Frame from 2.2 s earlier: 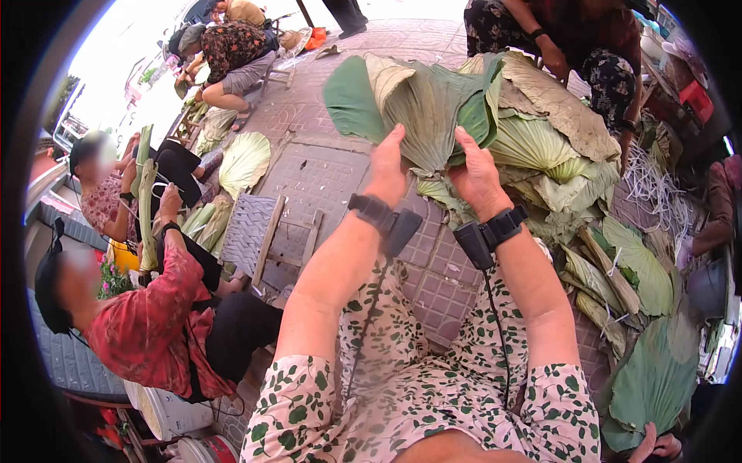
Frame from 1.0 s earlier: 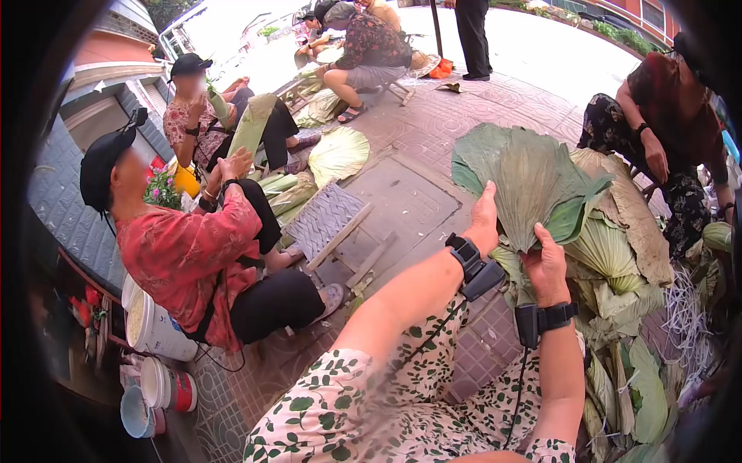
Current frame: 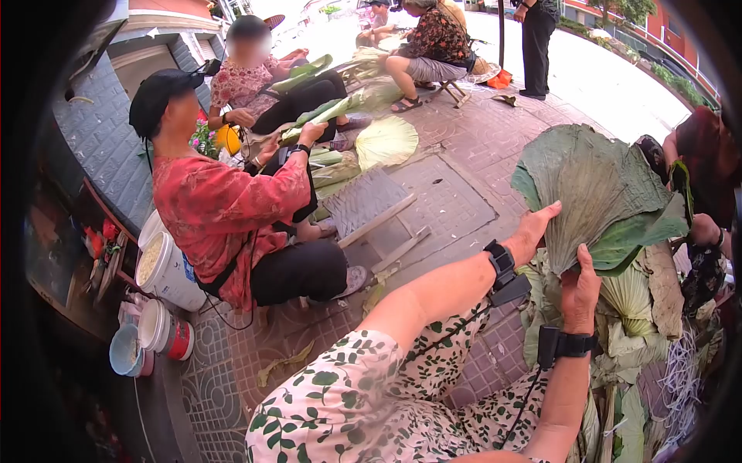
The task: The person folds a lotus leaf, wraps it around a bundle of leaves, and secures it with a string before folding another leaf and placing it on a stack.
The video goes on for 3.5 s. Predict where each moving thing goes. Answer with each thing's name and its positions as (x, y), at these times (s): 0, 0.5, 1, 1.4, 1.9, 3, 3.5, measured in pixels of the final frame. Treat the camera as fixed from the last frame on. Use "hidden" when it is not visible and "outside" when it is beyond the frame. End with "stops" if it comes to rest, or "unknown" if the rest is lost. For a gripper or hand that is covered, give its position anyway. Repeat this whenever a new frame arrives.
bunch of green lotus leaves: (589, 194) (578, 219) (579, 217) (578, 219) (578, 220) stops

